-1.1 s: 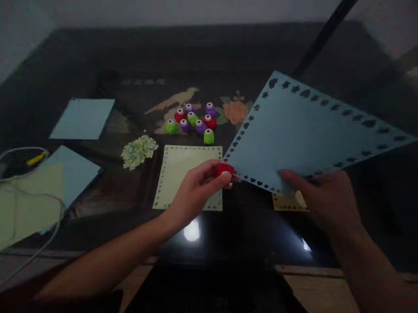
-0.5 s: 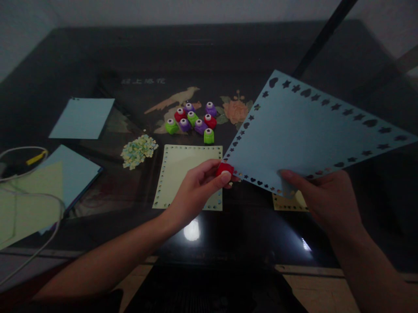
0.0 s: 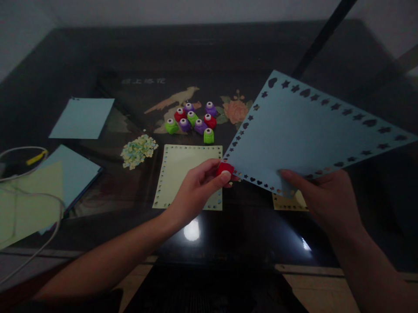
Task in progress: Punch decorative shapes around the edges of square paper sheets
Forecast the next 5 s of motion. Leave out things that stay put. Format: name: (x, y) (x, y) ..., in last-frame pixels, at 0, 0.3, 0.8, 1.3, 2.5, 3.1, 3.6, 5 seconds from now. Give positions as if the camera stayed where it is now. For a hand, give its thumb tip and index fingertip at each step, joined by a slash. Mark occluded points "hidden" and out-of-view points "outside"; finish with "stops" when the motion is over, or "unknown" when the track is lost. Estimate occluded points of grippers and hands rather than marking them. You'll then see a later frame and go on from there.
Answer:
right hand: (279, 172)/(281, 177) (280, 173)/(281, 178) (278, 174)/(286, 185) (278, 173)/(283, 179) (278, 173)/(283, 179) (278, 172)/(282, 176) (278, 172)/(281, 176) (278, 174)/(285, 179)

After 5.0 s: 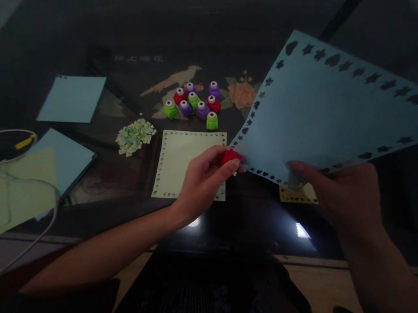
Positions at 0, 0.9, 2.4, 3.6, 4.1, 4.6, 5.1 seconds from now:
blue paper sheet with punched border: (317, 117) (309, 128) (336, 128) (331, 234) (338, 238) stops
red craft punch: (231, 159) (238, 164) (235, 165) (241, 178) (246, 192) (247, 193) (248, 195)
left hand: (240, 159)/(239, 157) (251, 168)/(246, 159) (244, 178)/(239, 152) (243, 187)/(259, 175) (247, 203)/(251, 194) (240, 204)/(250, 198) (244, 209)/(249, 200)
right hand: (289, 163)/(295, 169) (291, 160)/(290, 159) (294, 163)/(297, 155) (369, 201)/(334, 196) (381, 211)/(346, 203) (378, 210)/(346, 202) (373, 216)/(343, 205)

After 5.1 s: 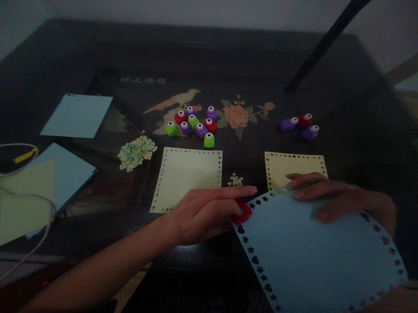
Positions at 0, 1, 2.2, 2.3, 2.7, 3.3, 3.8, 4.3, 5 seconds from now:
blue paper sheet with punched border: (317, 252) (319, 252) (321, 252) (321, 252) (321, 251) (322, 252) (321, 251) (327, 253) (310, 181)
red craft punch: (240, 212) (242, 213) (244, 217) (244, 217) (244, 218) (244, 219) (243, 215) (243, 206) (240, 201)
left hand: (237, 225)/(241, 217) (239, 228)/(242, 215) (238, 219)/(257, 199) (238, 219)/(256, 201) (242, 233)/(246, 219) (243, 236)/(244, 218) (245, 235)/(248, 216) (244, 225)/(251, 205) (247, 217)/(248, 189)
right hand: (341, 231)/(318, 221) (351, 237)/(320, 221) (357, 233)/(322, 224) (362, 235)/(323, 223) (361, 243)/(323, 225) (363, 241)/(326, 227) (364, 238)/(328, 227) (371, 237)/(340, 227) (320, 180)/(321, 182)

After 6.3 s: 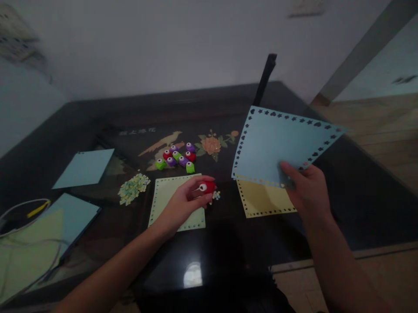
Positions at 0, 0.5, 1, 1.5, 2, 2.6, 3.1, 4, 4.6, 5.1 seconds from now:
blue paper sheet with punched border: (278, 146) (319, 136) (304, 140) (260, 159) (256, 160) (249, 167) (243, 176) (231, 179) stops
red craft punch: (207, 187) (240, 154) hidden hidden hidden hidden hidden (249, 153) stops
left hand: (214, 194)/(213, 181) (245, 157)/(246, 156) (244, 154)/(249, 153) (224, 191)/(219, 191) (223, 190)/(221, 194) (223, 192)/(223, 195) (228, 196)/(225, 198) (226, 198)/(225, 196) stops
right hand: (279, 163)/(282, 160) (315, 154)/(319, 152) (305, 156)/(304, 153) (264, 170)/(265, 166) (260, 173)/(264, 168) (258, 173)/(259, 167) (251, 179)/(259, 161) (232, 194)/(229, 195) (230, 197)/(229, 197) (229, 198)/(229, 200)

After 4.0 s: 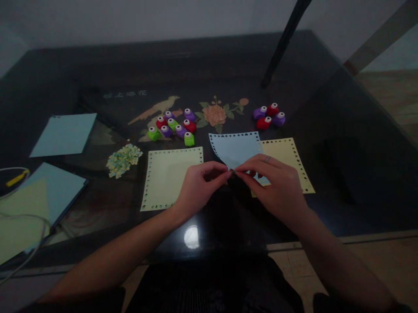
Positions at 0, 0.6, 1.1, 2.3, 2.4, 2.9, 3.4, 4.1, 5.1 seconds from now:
left hand: (231, 175)/(230, 174) (232, 176)/(230, 175) (230, 176)/(229, 177) (229, 178)/(229, 179) (229, 178)/(229, 180) (228, 179)/(229, 182) (227, 177)/(226, 179) (222, 173)/(225, 178) (225, 170)/(229, 178)
right hand: (239, 172)/(236, 173) (237, 175)/(235, 175) (235, 176)/(234, 178) (235, 176)/(235, 178) (235, 176)/(235, 178) (236, 177)/(235, 179) (241, 174)/(240, 176) (231, 182)/(227, 184) (260, 147)/(257, 146)

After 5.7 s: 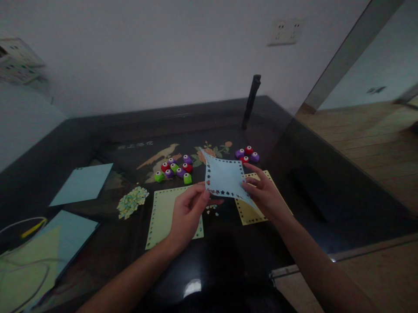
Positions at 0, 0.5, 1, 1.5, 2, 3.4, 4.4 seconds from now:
blue paper sheet with punched border: (225, 177) (239, 177) (251, 178) (260, 192) (259, 196) (253, 196) (253, 196)
left hand: (208, 191)/(213, 197) (213, 196)/(218, 200) (223, 195)/(223, 195) (240, 197)/(240, 187) (238, 201)/(242, 195) (198, 187)/(203, 185) (168, 203)/(165, 188)
right hand: (242, 183)/(245, 166) (260, 179)/(269, 157) (270, 179)/(274, 161) (278, 186)/(280, 171) (275, 191)/(274, 179) (254, 196)/(250, 192) (200, 202)/(199, 200)

